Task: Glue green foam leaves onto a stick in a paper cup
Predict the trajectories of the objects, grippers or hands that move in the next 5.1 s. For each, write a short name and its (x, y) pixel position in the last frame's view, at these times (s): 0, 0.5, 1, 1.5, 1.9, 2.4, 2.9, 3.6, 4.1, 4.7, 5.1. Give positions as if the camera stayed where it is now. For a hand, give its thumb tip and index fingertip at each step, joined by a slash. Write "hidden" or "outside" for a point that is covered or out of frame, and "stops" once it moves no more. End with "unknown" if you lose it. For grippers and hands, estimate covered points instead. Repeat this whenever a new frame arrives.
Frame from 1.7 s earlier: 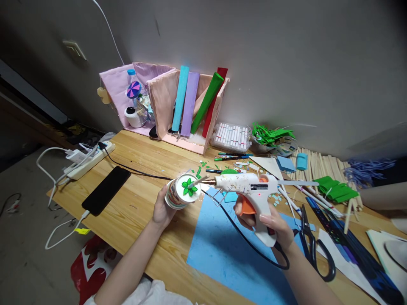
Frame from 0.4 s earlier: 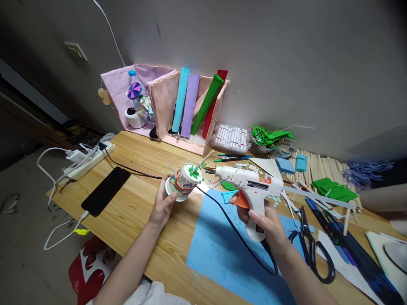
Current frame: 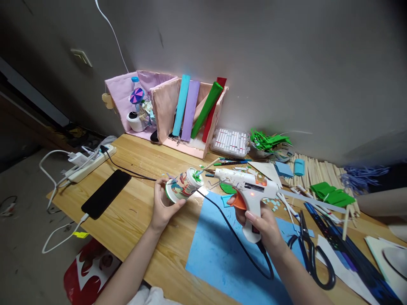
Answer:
paper cup with wooden stick: (184, 185) (131, 178) (96, 222) (176, 189) (184, 183) (188, 186) stops
white hot glue gun: (249, 191) (217, 175) (155, 166) stops
small green foam leaf: hidden hidden hidden hidden hidden (200, 172) (209, 171) (196, 179) stops
left hand: (184, 202)/(169, 182) (132, 192)/(127, 177) (88, 250)/(96, 207) (185, 206)/(180, 183) (192, 195)/(186, 177) (195, 198)/(190, 180) (194, 197)/(185, 179) stops
right hand: (243, 209)/(230, 207) (211, 192)/(197, 185) (145, 172)/(148, 166) (184, 166)/(183, 161) (201, 174)/(198, 172) (201, 174)/(200, 175) (208, 170)/(211, 173) (197, 178)/(201, 183) (195, 178)/(198, 184) (196, 179)/(202, 186) (197, 179)/(203, 187)

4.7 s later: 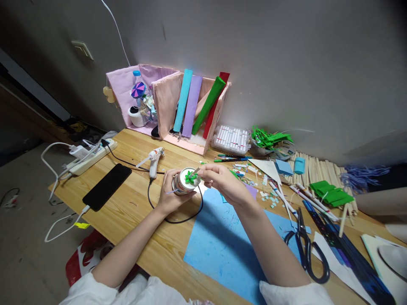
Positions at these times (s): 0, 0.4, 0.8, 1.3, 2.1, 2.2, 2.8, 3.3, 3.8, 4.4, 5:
paper cup with wooden stick: (186, 181) (187, 182) (187, 182) (187, 182) (187, 183) (187, 183) (183, 178) (183, 178) (181, 178) (180, 175) (183, 181)
left hand: (194, 193)/(182, 172) (194, 193)/(182, 172) (194, 193)/(183, 173) (194, 193)/(183, 174) (197, 195)/(189, 173) (197, 195)/(189, 173) (191, 187)/(181, 173) (191, 185)/(181, 173) (192, 187)/(179, 173) (189, 183)/(178, 169) (194, 189)/(183, 172)
right hand: (196, 172)/(202, 180) (197, 173)/(202, 181) (197, 173)/(200, 180) (196, 174)/(197, 181) (194, 173)/(198, 180) (193, 173)/(198, 180) (211, 161)/(210, 163) (199, 175)/(198, 174) (201, 176)/(199, 177) (199, 171)/(195, 171) (199, 167)/(202, 166)

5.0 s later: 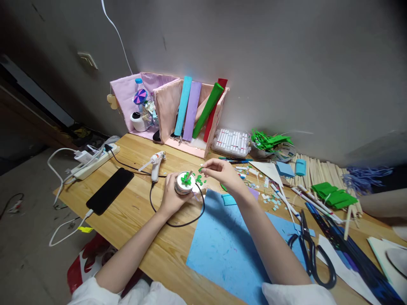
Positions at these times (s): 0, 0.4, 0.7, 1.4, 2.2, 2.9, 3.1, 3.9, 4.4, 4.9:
paper cup with wooden stick: (184, 184) (184, 187) (179, 191) (178, 192) (179, 191) (180, 191) (181, 190) (184, 189) (180, 181) (181, 179)
small green foam leaf: (201, 169) (199, 175) (191, 192) (183, 197) (184, 197) (184, 196) (185, 194) (189, 188) hidden hidden
left hand: (195, 192)/(184, 175) (195, 193)/(180, 176) (187, 189)/(175, 177) (187, 189)/(175, 178) (186, 189)/(176, 177) (189, 190)/(179, 177) (192, 192)/(181, 177) (194, 194)/(184, 176) (191, 186)/(178, 170) (188, 186)/(178, 171)
right hand: (200, 170)/(203, 169) (201, 175)/(203, 176) (194, 190)/(194, 193) (187, 198)/(185, 199) (188, 198)/(185, 200) (188, 197)/(187, 199) (189, 195)/(187, 197) (188, 187)/(191, 192) (206, 168)/(204, 170) (202, 176)/(200, 177)

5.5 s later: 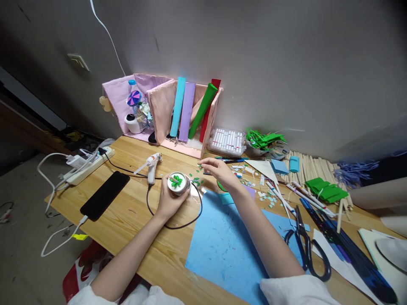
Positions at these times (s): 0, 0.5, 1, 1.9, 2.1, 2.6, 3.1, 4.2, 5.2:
small green foam leaf: (199, 166) (196, 171) (191, 176) (178, 191) (178, 192) (178, 192) (178, 191) (181, 188) hidden
left hand: (188, 190)/(175, 176) (191, 192)/(179, 176) (187, 189)/(176, 176) (184, 189)/(169, 178) (180, 186)/(169, 178) (181, 188)/(169, 178) (186, 190)/(171, 178) stops
right hand: (201, 165)/(198, 165) (197, 173)/(196, 171) (191, 177)/(194, 175) (179, 191)/(183, 188) (178, 191)/(183, 189) (178, 193)/(184, 189) (179, 193)/(185, 190) (182, 187)/(183, 190) (201, 180)/(199, 180)

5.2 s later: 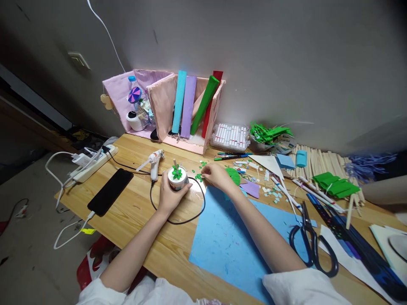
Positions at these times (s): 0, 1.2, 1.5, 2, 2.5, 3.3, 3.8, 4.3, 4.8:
small green foam leaf: (202, 175) (197, 169) (194, 171) (183, 183) stops
right hand: (204, 176)/(201, 176) (197, 170)/(199, 167) (194, 172)/(198, 171) (181, 184)/(190, 179) (180, 186)/(191, 181) (181, 187)/(189, 181) (182, 183)/(184, 183) stops

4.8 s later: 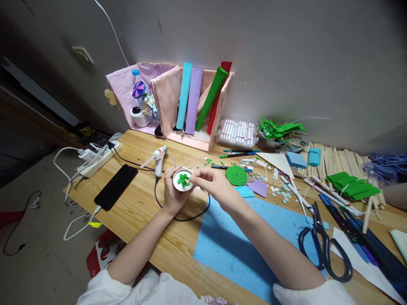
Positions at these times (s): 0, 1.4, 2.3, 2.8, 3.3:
paper cup with wooden stick: (183, 180) (185, 179) (188, 190) (155, 208) (139, 216)
left hand: (195, 185)/(178, 168) (195, 186)/(182, 170) (185, 192)/(192, 176) (148, 222)/(152, 191) (131, 220)/(137, 202)
right hand: (189, 178)/(192, 183) (193, 171)/(194, 175) (196, 171)/(201, 172) (172, 181)/(172, 173) (158, 170)/(158, 168)

